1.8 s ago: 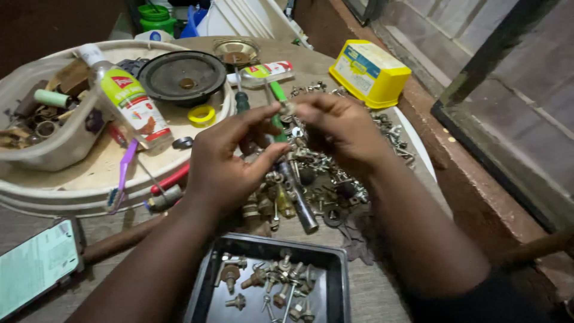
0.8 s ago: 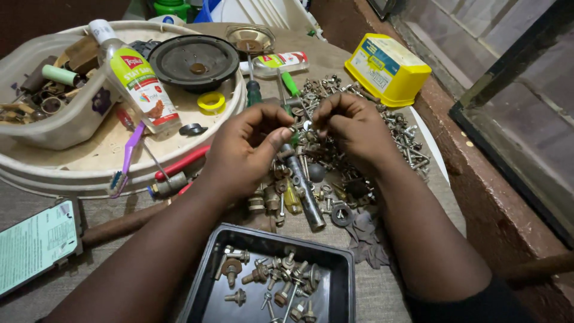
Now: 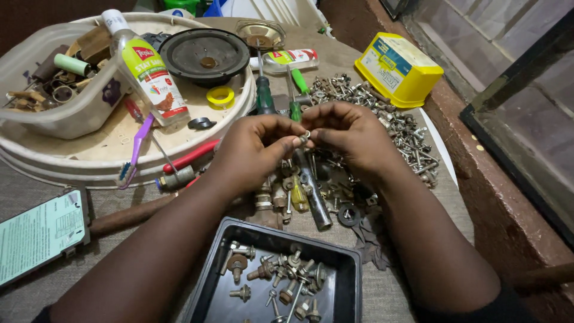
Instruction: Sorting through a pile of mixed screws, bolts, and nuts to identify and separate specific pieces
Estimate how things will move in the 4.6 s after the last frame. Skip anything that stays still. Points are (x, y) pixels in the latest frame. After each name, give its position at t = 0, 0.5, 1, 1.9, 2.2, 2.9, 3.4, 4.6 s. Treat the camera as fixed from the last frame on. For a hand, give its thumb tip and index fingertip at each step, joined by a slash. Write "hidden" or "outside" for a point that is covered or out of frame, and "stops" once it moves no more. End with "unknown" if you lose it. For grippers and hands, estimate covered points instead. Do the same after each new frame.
short steel bolt: (307, 135) (305, 128) (305, 124) (305, 131) (308, 128) (309, 133) (307, 128) (311, 136)
small steel nut: (302, 140) (299, 129) (298, 126) (299, 131) (299, 130) (301, 137) (301, 131) (308, 135)
left hand: (299, 139)/(305, 131) (297, 131)/(301, 121) (296, 128)/(299, 118) (297, 131)/(302, 120) (295, 132)/(300, 121) (299, 136)/(303, 125) (297, 133)/(302, 121) (304, 131)/(309, 126)
right hand: (313, 137)/(306, 115) (312, 126)/(318, 103) (309, 123)/(317, 103) (318, 118)/(308, 127) (317, 138)/(309, 116) (315, 136)/(308, 124) (319, 121)/(306, 121) (314, 152)/(318, 129)

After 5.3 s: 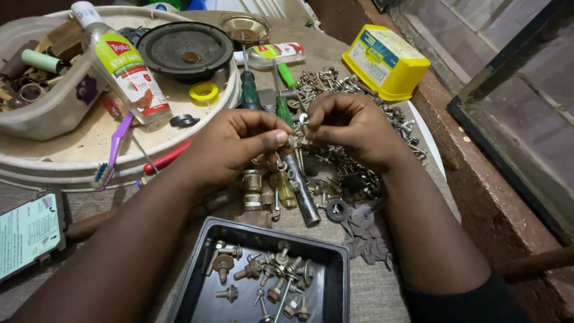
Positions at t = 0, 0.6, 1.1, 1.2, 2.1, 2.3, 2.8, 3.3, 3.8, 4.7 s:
silver bolt with wide washer: hidden hidden hidden hidden hidden hidden hidden hidden (290, 92) (281, 115)
left hand: (286, 137)/(290, 133) (279, 157)/(281, 154) (282, 158)/(287, 151) (282, 161)/(286, 150) (282, 161)/(284, 152) (283, 160)/(283, 150) (282, 152)/(286, 146) (282, 152)/(284, 142) (276, 110)/(277, 95) (276, 120)/(277, 102)
right hand: (308, 136)/(312, 125) (377, 82)/(379, 77) (433, 83)/(434, 87) (425, 88)/(431, 86) (444, 85)/(437, 82) (424, 86)/(423, 83) (412, 70)/(403, 74) (342, 80)/(347, 78) (303, 95)/(292, 84) (287, 128)/(285, 116)

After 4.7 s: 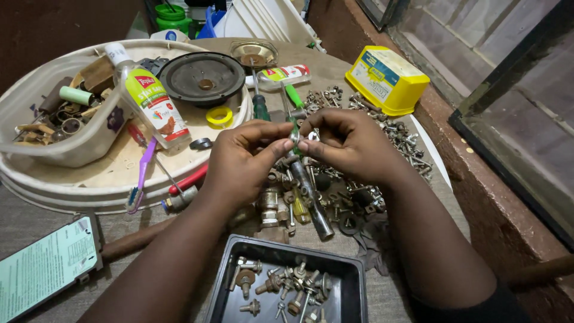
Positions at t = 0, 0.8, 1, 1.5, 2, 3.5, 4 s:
silver bolt with wide washer: (296, 137) (299, 135) (295, 135) (295, 136) (295, 136) (292, 130) (291, 126)
right hand: (302, 149)/(300, 138) (301, 143)/(299, 135) (302, 125)/(305, 151) (301, 133)/(291, 144) (303, 130)/(297, 148) (306, 125)/(288, 129) (300, 130)/(293, 136)

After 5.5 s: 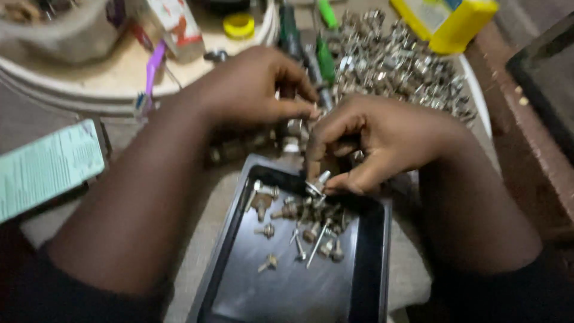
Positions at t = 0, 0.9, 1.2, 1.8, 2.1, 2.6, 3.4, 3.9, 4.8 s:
silver bolt with wide washer: (317, 186) (287, 231) stops
left hand: (312, 114)/(315, 105) (324, 101)/(322, 94) (322, 113)/(326, 107) (324, 109)/(328, 102) (323, 111)/(326, 105) (325, 114)/(329, 105) (318, 100)/(322, 90) (319, 97)/(323, 88) (327, 50)/(336, 24)
right hand: (325, 193)/(314, 184) (409, 23)/(412, 30) (417, 26)/(417, 24) (391, 57)/(391, 49) (395, 49)/(395, 46) (384, 17)/(384, 11) (381, 30)/(371, 29) (360, 20)/(361, 14) (330, 44)/(321, 48)

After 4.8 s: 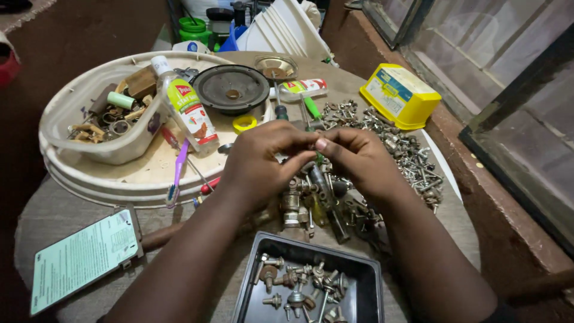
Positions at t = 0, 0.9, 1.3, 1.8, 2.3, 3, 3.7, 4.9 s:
right hand: (317, 144)/(311, 145) (320, 154)/(319, 143) (320, 158)/(320, 144) (322, 158)/(321, 140) (320, 152)/(317, 144) (323, 147)/(326, 128) (324, 145)/(322, 127) (329, 137)/(317, 160)

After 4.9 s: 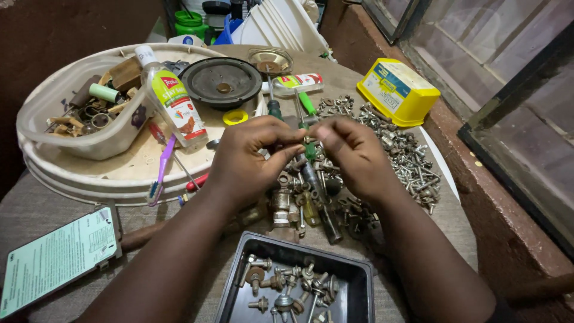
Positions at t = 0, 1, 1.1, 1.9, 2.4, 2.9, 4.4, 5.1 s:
left hand: (301, 144)/(306, 135) (302, 140)/(305, 130) (303, 141)/(304, 131) (302, 136)/(305, 129) (306, 151)/(310, 143) (303, 153)/(309, 144) (305, 151)/(308, 148) (308, 153)/(307, 153)
right hand: (322, 131)/(310, 156) (315, 139)/(313, 132) (314, 139)/(311, 137) (311, 144)/(312, 132) (322, 143)/(315, 140) (316, 154)/(316, 145) (316, 145)/(305, 146) (318, 144)/(308, 155)

